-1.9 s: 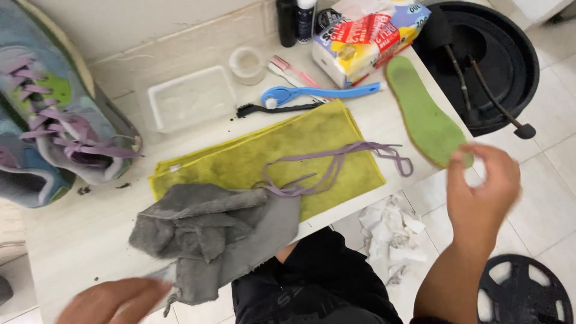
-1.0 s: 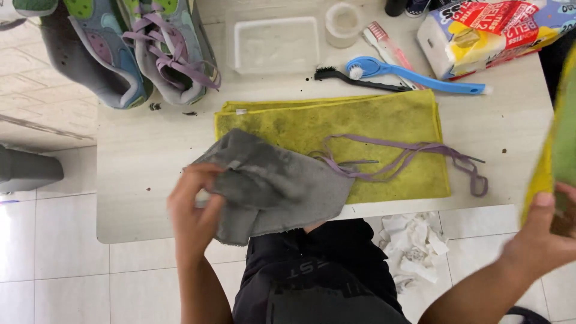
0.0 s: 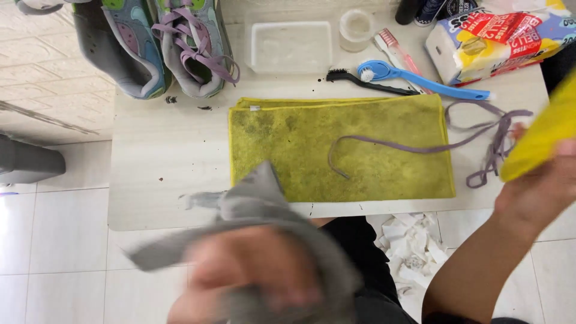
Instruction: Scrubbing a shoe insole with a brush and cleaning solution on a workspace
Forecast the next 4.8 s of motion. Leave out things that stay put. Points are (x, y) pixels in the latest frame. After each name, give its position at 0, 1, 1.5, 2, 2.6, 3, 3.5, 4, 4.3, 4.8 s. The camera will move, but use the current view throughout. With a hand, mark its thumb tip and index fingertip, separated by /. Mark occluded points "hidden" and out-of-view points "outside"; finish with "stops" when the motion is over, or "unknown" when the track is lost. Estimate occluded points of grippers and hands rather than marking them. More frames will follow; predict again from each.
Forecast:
green insole: (547, 131) (306, 172) (311, 173) (309, 151) (312, 152) (315, 151) (308, 153) (308, 153) (308, 153) (313, 152)
grey cloth: (261, 229) (322, 244) stops
loose purple shoelace: (477, 140) (484, 137) (494, 135) (494, 135) (501, 58) (429, 114) (414, 116) (418, 131) (460, 126) (460, 126)
blue scrubbing brush: (423, 84) (423, 84) (425, 81) (423, 67) (431, 6) (442, 17) (418, 25) outside outside outside
left hand: (189, 309)/(286, 310) (262, 176)/(293, 148) (268, 174)/(282, 141) (283, 179)/(273, 148) (286, 180)/(274, 150) (291, 182)/(277, 150) (462, 185)/(462, 120) (479, 193)/(497, 146) (442, 217)/(460, 192) (296, 189)/(279, 151)
right hand: (558, 148)/(562, 137) (410, 136)/(405, 131) (402, 87)/(400, 72) (406, 49)/(403, 42) (379, 13)/(383, 11) outside/(392, 2) outside/(380, 8) (370, 8)/outside (386, 17)/(383, 15) (351, 24)/(347, 35)

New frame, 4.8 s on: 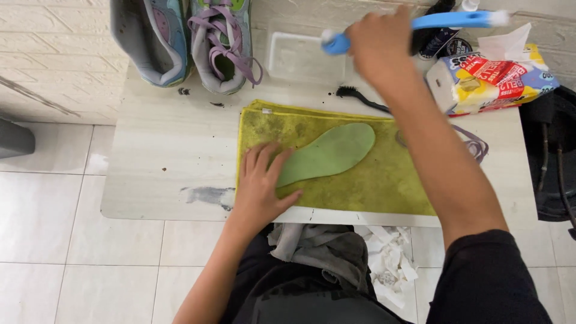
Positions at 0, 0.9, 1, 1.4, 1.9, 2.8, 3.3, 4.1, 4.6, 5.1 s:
green insole: (317, 157) (330, 172) stops
blue scrubbing brush: (414, 24) (412, 130) (424, 123) (425, 104) (391, 136) (386, 133) (402, 119) (420, 13) (375, 19) (418, 111)
left hand: (302, 190)/(292, 151) (320, 197)/(308, 167) (320, 197)/(309, 166) (322, 196)/(308, 165) (323, 196)/(309, 165) (323, 198)/(307, 166) (323, 196)/(307, 165) (323, 198)/(305, 166) (322, 200)/(302, 172) (317, 201)/(301, 176)
right hand: (367, 45)/(361, 55) (360, 145)/(363, 134) (365, 133)/(374, 135) (363, 127)/(375, 133) (346, 149)/(357, 155) (347, 152)/(357, 163) (352, 132)/(358, 138) (392, 14)/outside (327, 35)/(341, 30) (369, 108)/(376, 115)

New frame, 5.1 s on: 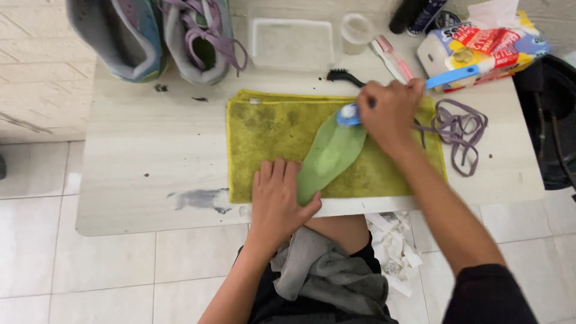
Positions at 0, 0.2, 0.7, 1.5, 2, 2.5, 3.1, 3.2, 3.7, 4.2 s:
green insole: (328, 162) (325, 163) (321, 170) (327, 161) (329, 157) (326, 163) (320, 172) (320, 173) (322, 169) (320, 167)
blue scrubbing brush: (414, 89) (388, 98) (367, 113) (415, 88) (420, 77) (372, 104) (448, 82) (427, 95) (420, 87) (404, 104)
left hand: (318, 196)/(298, 171) (317, 197)/(298, 172) (316, 199)/(296, 174) (314, 192)/(296, 170) (316, 191)/(298, 169) (316, 191)/(301, 168) (309, 212)/(291, 187) (323, 213)/(296, 171) (323, 195)/(298, 173) (325, 194)/(298, 173)
right hand: (362, 92)/(369, 99) (334, 119)/(344, 124) (317, 130)/(324, 140) (365, 100)/(360, 109) (375, 81)/(371, 92) (331, 123)/(331, 135) (406, 80)/(398, 95) (378, 105)/(373, 120) (376, 104)/(375, 115) (365, 122)/(367, 136)

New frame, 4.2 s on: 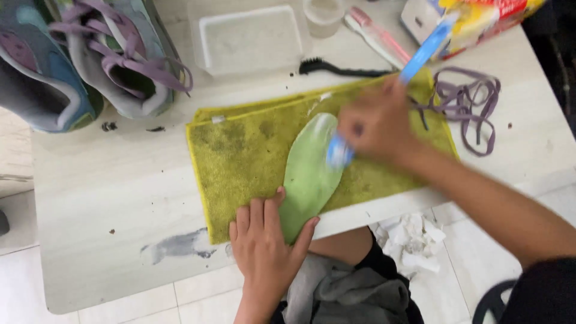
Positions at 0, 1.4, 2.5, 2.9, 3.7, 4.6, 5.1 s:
green insole: (306, 184) (300, 187) (308, 182) (257, 190) (262, 186) stops
blue scrubbing brush: (394, 88) (364, 100) (415, 27) (391, 68) (355, 92) (365, 72) (377, 90)
left hand: (316, 217)/(282, 196) (312, 217)/(279, 194) (310, 227)/(279, 197) (321, 208)/(282, 152) (313, 193)/(284, 147) stops
right hand: (351, 117)/(355, 133) (321, 133)/(329, 152) (349, 61)/(353, 72) (336, 98)/(357, 116) (315, 144)/(334, 150) (318, 111)/(333, 114) (338, 125)/(343, 142)

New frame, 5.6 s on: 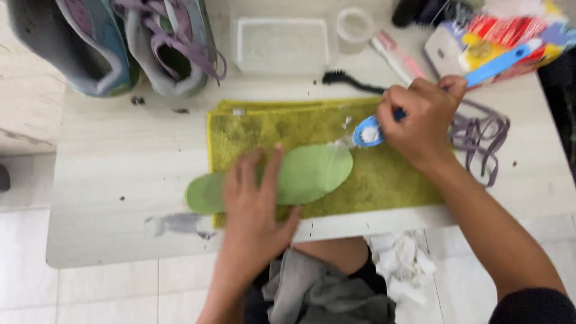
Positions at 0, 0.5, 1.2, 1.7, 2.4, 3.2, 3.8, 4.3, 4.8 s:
green insole: (275, 180) (290, 187) (292, 184) (290, 184) (290, 183) (291, 185) (291, 184) (289, 183) (287, 188)
blue scrubbing brush: (447, 90) (422, 91) (383, 101) (367, 124) (385, 87) (368, 78) outside (343, 54) (353, 117)
left hand: (297, 206)/(279, 145) (298, 212)/(268, 191) (303, 206)/(269, 188) (301, 206)/(268, 189) (301, 206)/(267, 188) (302, 207)/(267, 188) (301, 209)/(265, 188) (291, 217)/(264, 198) (297, 216)/(261, 199)
right hand: (393, 99)/(392, 117) (364, 108)/(362, 124) (344, 123)/(344, 141) (327, 157)/(328, 170) (341, 103)/(341, 122) (325, 99)/(325, 116) (294, 16)/outside unknown

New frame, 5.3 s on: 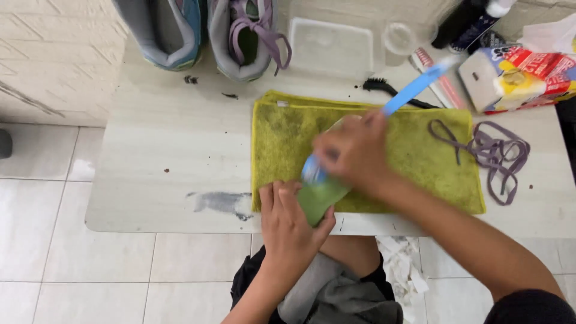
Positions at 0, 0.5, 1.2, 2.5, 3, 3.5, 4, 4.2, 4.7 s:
green insole: (324, 180) (330, 176) (329, 177) (326, 180) (333, 178) (331, 175) (357, 182) (373, 169) (358, 177)
blue scrubbing brush: (380, 115) (425, 89) (419, 138) (394, 124) (422, 89) (437, 124) (473, 133) (471, 127) (452, 118)
left hand: (330, 202)/(300, 187) (329, 201)/(298, 189) (331, 201)/(304, 182) (333, 203)/(304, 181) (332, 204)/(304, 182) (332, 205)/(305, 183) (364, 199)/(342, 172) (374, 201)/(350, 172) (351, 204)/(331, 178)
right hand: (329, 135)/(329, 145) (356, 113)/(355, 121) (365, 146)/(367, 159) (342, 132)/(348, 150) (360, 104)/(357, 118) (375, 143)/(376, 150) (430, 114)/(432, 138) (420, 109)/(432, 132) (377, 119)/(394, 124)

